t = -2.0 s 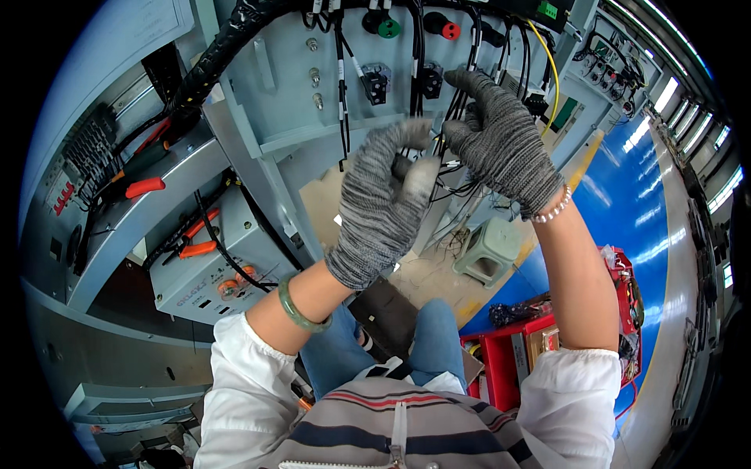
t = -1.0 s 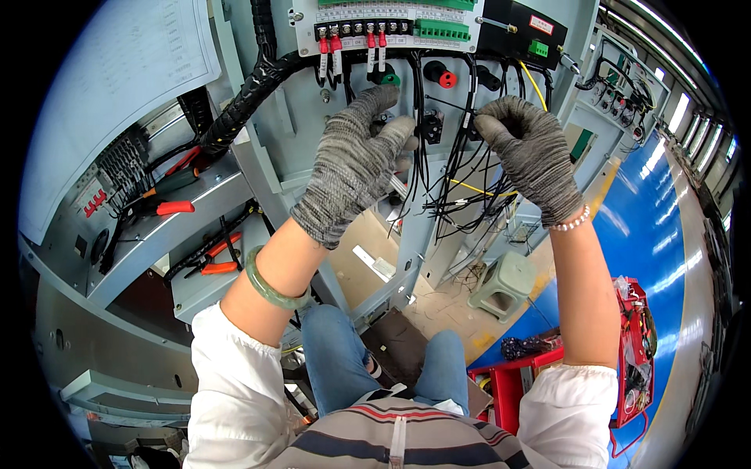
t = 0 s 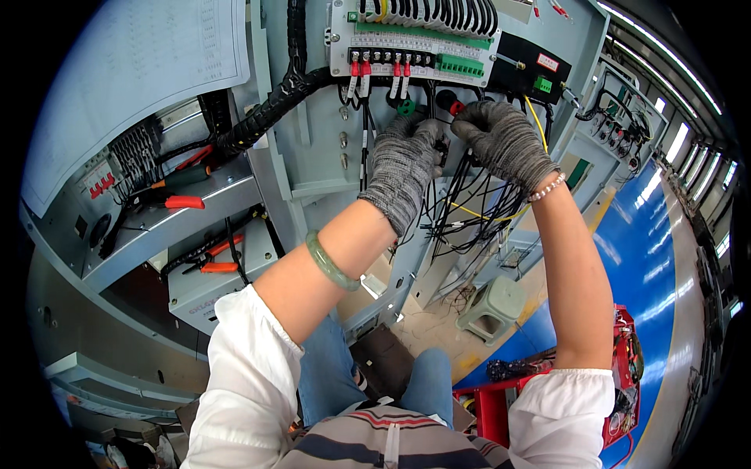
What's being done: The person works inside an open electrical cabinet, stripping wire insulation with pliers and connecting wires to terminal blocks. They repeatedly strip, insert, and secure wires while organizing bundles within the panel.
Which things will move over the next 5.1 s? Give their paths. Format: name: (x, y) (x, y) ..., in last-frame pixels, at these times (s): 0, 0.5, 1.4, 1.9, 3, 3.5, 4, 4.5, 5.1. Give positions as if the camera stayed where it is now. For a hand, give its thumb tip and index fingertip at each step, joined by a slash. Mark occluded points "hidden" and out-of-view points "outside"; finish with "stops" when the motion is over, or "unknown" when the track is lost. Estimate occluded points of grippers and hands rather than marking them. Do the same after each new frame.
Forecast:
left hand: (436, 123)/(438, 123) (435, 123)/(428, 117) (438, 122)/(429, 116) (436, 122)/(427, 115) (434, 123)/(438, 117) (432, 122)/(435, 117) (438, 122)/(432, 112) (436, 120)/(428, 106) (428, 117)/(434, 115)
right hand: (459, 125)/(462, 120) (454, 122)/(448, 122) (473, 125)/(470, 111) (464, 124)/(457, 108) (467, 125)/(461, 118) (427, 101)/(447, 139) (451, 117)/(455, 110) (445, 119)/(446, 107) (448, 120)/(445, 113)

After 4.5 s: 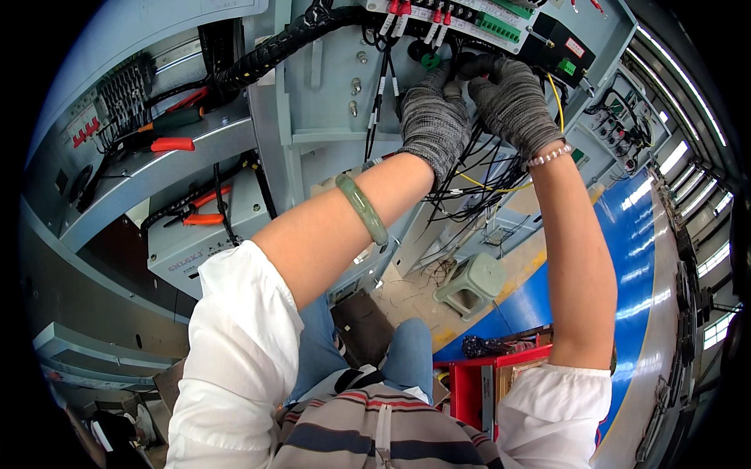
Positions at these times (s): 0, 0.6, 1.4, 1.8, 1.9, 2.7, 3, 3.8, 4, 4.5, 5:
orange-handled wire stripper pliers: (194, 212) (194, 212) (194, 212) (194, 212) (194, 212) (194, 212) (206, 213) (375, 284) (434, 263) (500, 119) (484, 97)
bundle of black wires with white labels: (448, 123) (447, 123) (439, 121) (440, 104) stops
left hand: (454, 81)/(445, 68) (446, 77)/(451, 76) (453, 93)/(445, 75) (458, 136)/(438, 92) (455, 174)/(454, 134) (172, 180)/(164, 147) (209, 240)/(207, 217) (340, 325)/(366, 319) (388, 298)/(422, 292) (474, 162)/(493, 128) (473, 137)/(485, 121)
right hand: (464, 81)/(464, 71) (469, 82)/(465, 75) (481, 105)/(478, 103) (506, 125)/(515, 143) (545, 128)/(543, 150) (377, 277)/(386, 265) (338, 300)/(340, 289) (431, 290)/(335, 267) (457, 294)/(404, 248) (497, 153)/(522, 113) (478, 123)/(503, 89)

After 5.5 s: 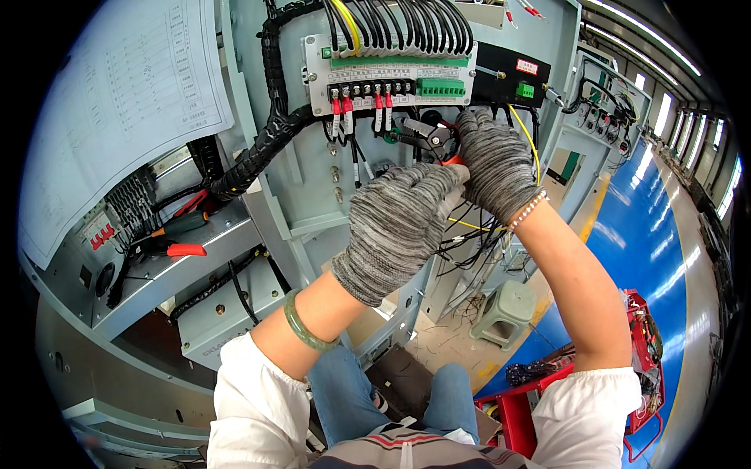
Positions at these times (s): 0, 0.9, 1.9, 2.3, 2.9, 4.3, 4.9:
orange-handled wire stripper pliers: (445, 145) (444, 144) (382, 351) (263, 351) (204, 310) (207, 316) (207, 316)
left hand: (452, 190)/(461, 171) (447, 195)/(458, 175) (364, 378)/(362, 348) (254, 385)/(271, 392) (224, 324)/(235, 325) (396, 375)/(397, 374) (402, 382)/(403, 379)
right hand: (458, 171)/(463, 127) (458, 164)/(462, 129) (364, 382)/(352, 352) (400, 382)/(392, 365) (408, 376)/(398, 370) (397, 391)/(392, 387) (411, 379)/(412, 371)

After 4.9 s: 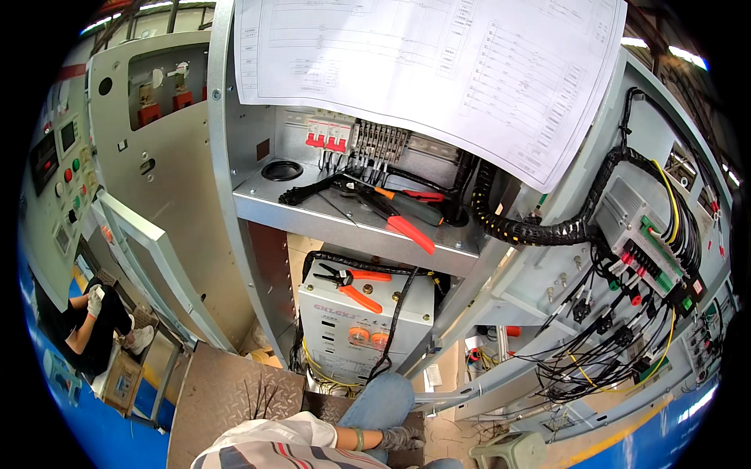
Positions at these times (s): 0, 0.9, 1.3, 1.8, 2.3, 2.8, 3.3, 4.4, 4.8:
bundle of black wires with white labels: (593, 325) (593, 325) (593, 325) (593, 325) (588, 319) (588, 321) (564, 337) (593, 331) (591, 330)
left hand: (422, 446)/(422, 445) (411, 446)/(413, 443) (531, 391)/(542, 364) (557, 358)/(555, 335) (563, 351)/(559, 342) (560, 346)/(556, 347) (550, 351)/(547, 354) (564, 367)/(563, 368) (562, 367)/(562, 368)
right hand: (425, 449)/(430, 443) (410, 466)/(406, 464) (400, 467)/(400, 465) (409, 466)/(408, 466) (412, 465)/(409, 463) (412, 466)/(409, 465) (505, 437)/(506, 431) (601, 345)/(594, 334) (580, 350)/(586, 336)

